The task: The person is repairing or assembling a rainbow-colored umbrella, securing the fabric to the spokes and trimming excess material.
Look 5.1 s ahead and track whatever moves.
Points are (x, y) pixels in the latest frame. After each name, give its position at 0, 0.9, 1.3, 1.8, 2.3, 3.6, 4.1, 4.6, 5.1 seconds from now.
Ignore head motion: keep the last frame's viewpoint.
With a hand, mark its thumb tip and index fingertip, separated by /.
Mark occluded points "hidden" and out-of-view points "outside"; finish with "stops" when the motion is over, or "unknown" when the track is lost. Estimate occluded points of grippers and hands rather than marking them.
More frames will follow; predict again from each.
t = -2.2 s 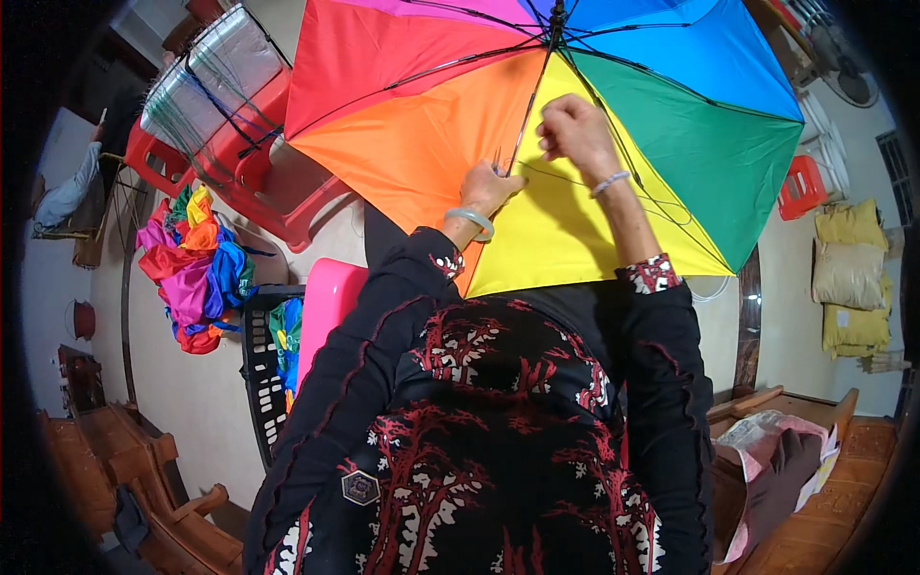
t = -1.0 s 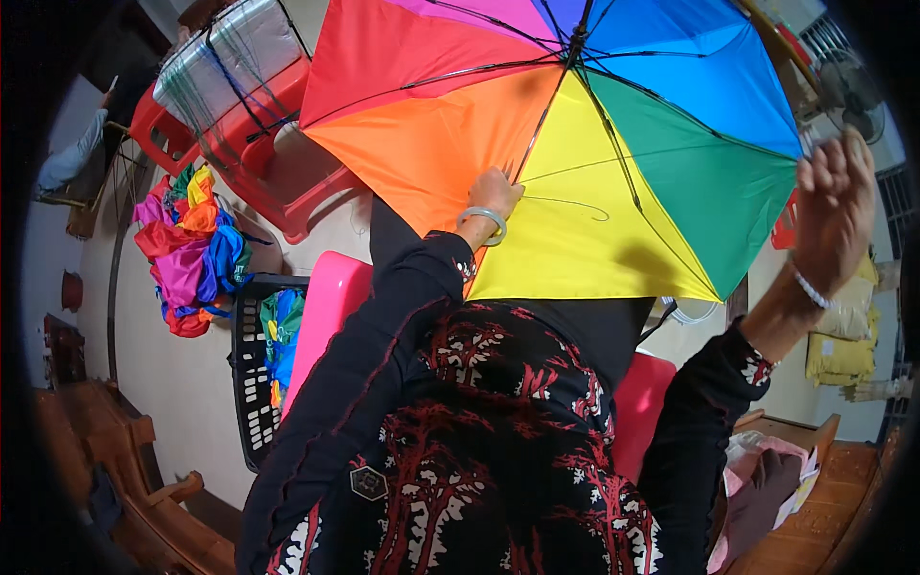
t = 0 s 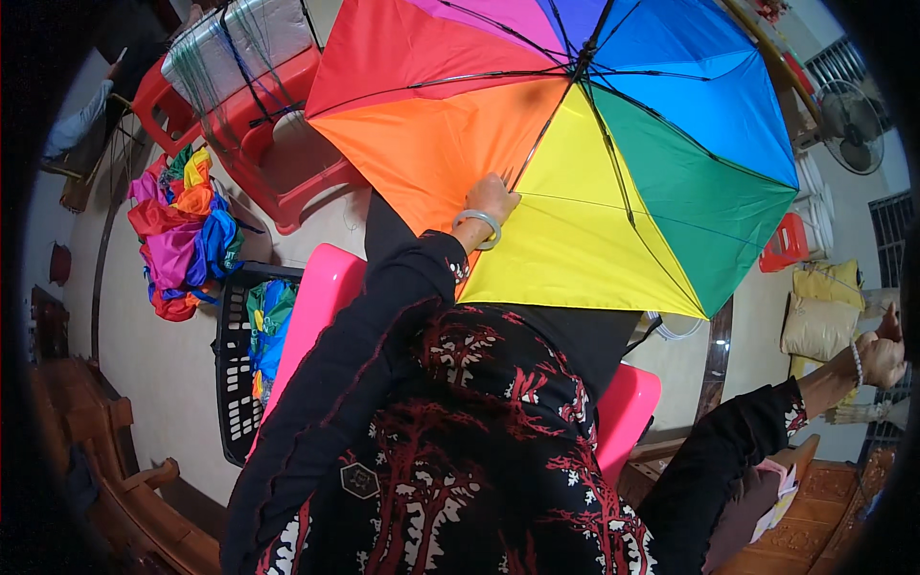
sewing needle with thread: (893, 309) (883, 303) (778, 209) (679, 214) (746, 249) (536, 245) (527, 257) (524, 266) (533, 268)
small metal thread snips: (509, 180) (508, 184) (504, 183) (505, 186) (497, 187) (501, 157) (518, 181) (518, 183) (504, 190)
left hand: (513, 197)/(498, 192) (513, 202)/(501, 198) (511, 197)/(501, 199) (509, 197)/(501, 202) (505, 196)/(498, 203) (507, 170)/(488, 168) (517, 189)/(505, 182) (509, 184)/(500, 187) (501, 199)/(492, 196)
right hand: (898, 330)/(897, 321) (895, 326)/(892, 321) (785, 213)/(782, 209) (682, 219)/(680, 219) (746, 253)/(747, 249) (550, 247)/(553, 249) (537, 261)/(542, 267) (532, 270)/(536, 275) (535, 268)/(535, 270)

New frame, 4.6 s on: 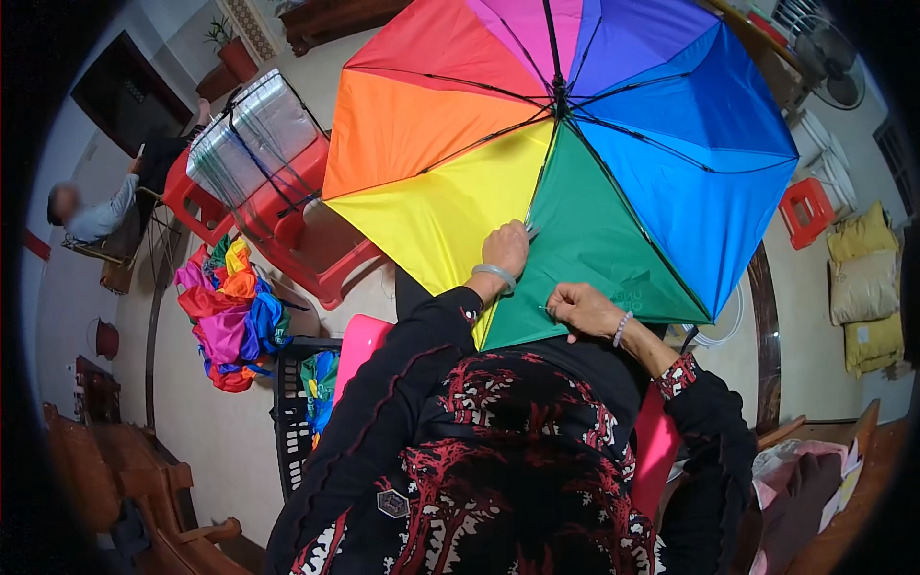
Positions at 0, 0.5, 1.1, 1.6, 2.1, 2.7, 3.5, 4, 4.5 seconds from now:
rainbow umbrella: (558, 121) (561, 123) (558, 125) (556, 134) stops
sewing needle with thread: (545, 308) (554, 308) (549, 211) (524, 222) (516, 231) (520, 231) (515, 232) (517, 234) (509, 228)
small metal thread snips: (529, 230) (518, 239) (508, 234) (499, 226) (496, 227) stops
left hand: (520, 233)/(514, 237) (517, 248)/(509, 246) (512, 242)/(509, 250) (504, 235)/(505, 250) (503, 236)/(505, 251) (502, 233)/(504, 249) (509, 241)/(509, 253) (504, 233)/(503, 245) (499, 226)/(492, 235)
right hand: (553, 310)/(558, 314) (555, 307)/(556, 309) (560, 212)/(561, 214) (533, 232)/(531, 232) (523, 247)/(522, 243) (524, 250)/(526, 247) (522, 240)/(522, 241) (521, 236)/(523, 236) (513, 231)/(514, 233)

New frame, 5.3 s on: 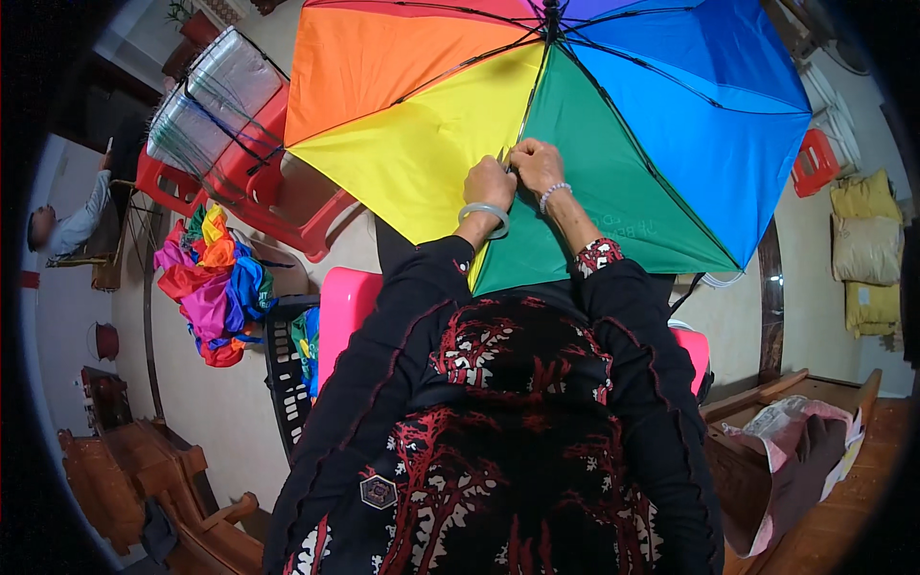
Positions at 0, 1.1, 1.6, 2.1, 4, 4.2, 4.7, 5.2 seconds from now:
sewing needle with thread: (510, 154) (649, 79) (777, 93) (813, 133) hidden hidden (617, 87) (534, 149)
right hand: (514, 154)/(515, 157) (655, 76)/(651, 77) (782, 91)/(775, 89) (843, 137)/(836, 140) unknown

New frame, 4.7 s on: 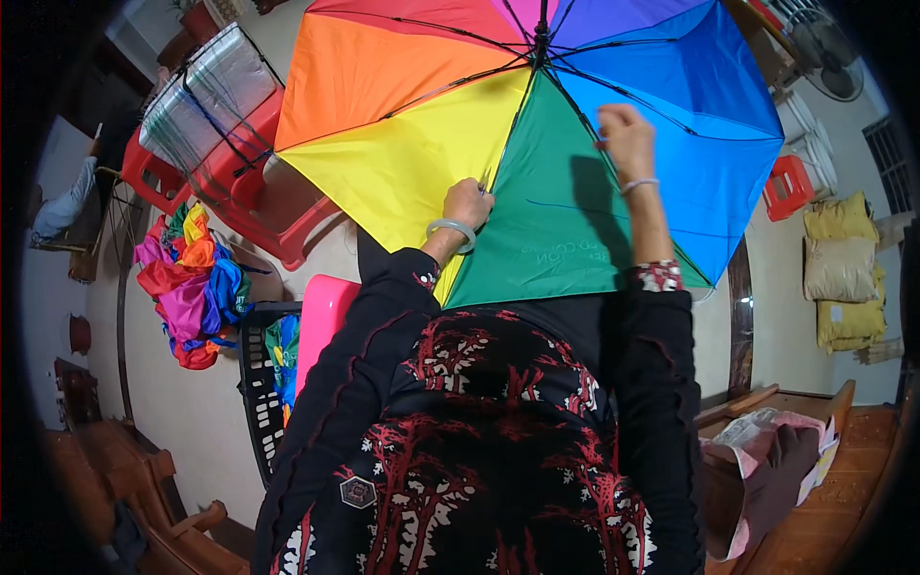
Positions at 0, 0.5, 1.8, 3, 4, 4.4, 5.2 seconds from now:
sewing needle with thread: (598, 114) (514, 170) (504, 180) (486, 178) (517, 154) (517, 167) (499, 170)
small metal thread snips: (483, 184) (473, 178) (473, 177) (466, 174) (486, 179) stops
left hand: (491, 198)/(482, 201) (481, 188)/(481, 201) (478, 188)/(481, 202) (476, 180)/(478, 196) (495, 194)/(479, 193) (496, 192)/(481, 191) (492, 186)/(482, 186)
right hand: (607, 115)/(604, 112) (515, 180)/(519, 179) (506, 193)/(508, 189) (487, 185)/(490, 186) (518, 155)/(516, 159) (517, 164)/(515, 169) (503, 170)/(503, 179)

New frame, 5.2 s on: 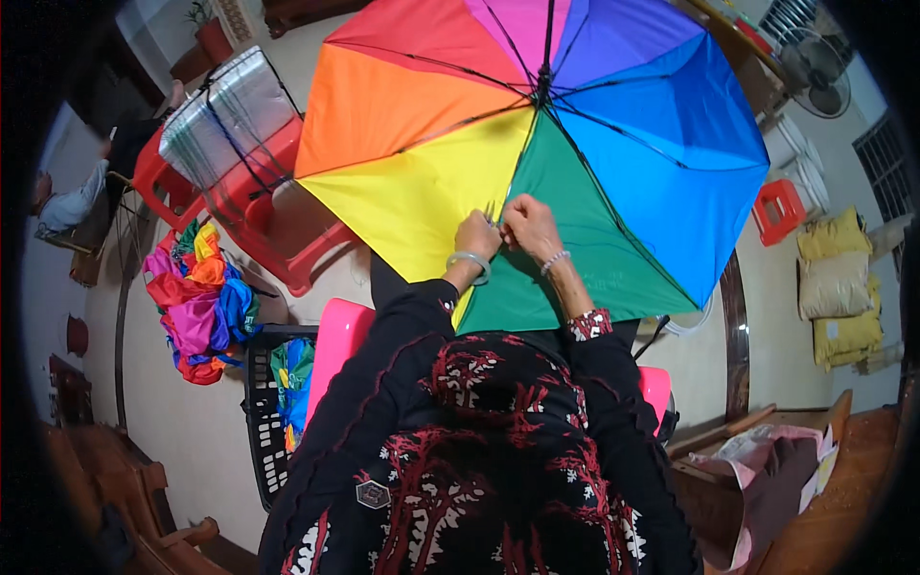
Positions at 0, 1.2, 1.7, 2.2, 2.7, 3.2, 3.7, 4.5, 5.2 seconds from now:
rainbow umbrella: (540, 109) hidden (543, 115) (542, 113) (541, 113) (542, 115) (542, 116) (541, 119) (537, 128)
sewing needle with thread: (505, 210) (587, 133) (776, 118) (843, 209) hidden hidden hidden (524, 212) (506, 216)
right hand: (508, 210)/(508, 218) (594, 139)/(585, 138) (788, 126)/(777, 119) (863, 217)/(855, 215) unknown

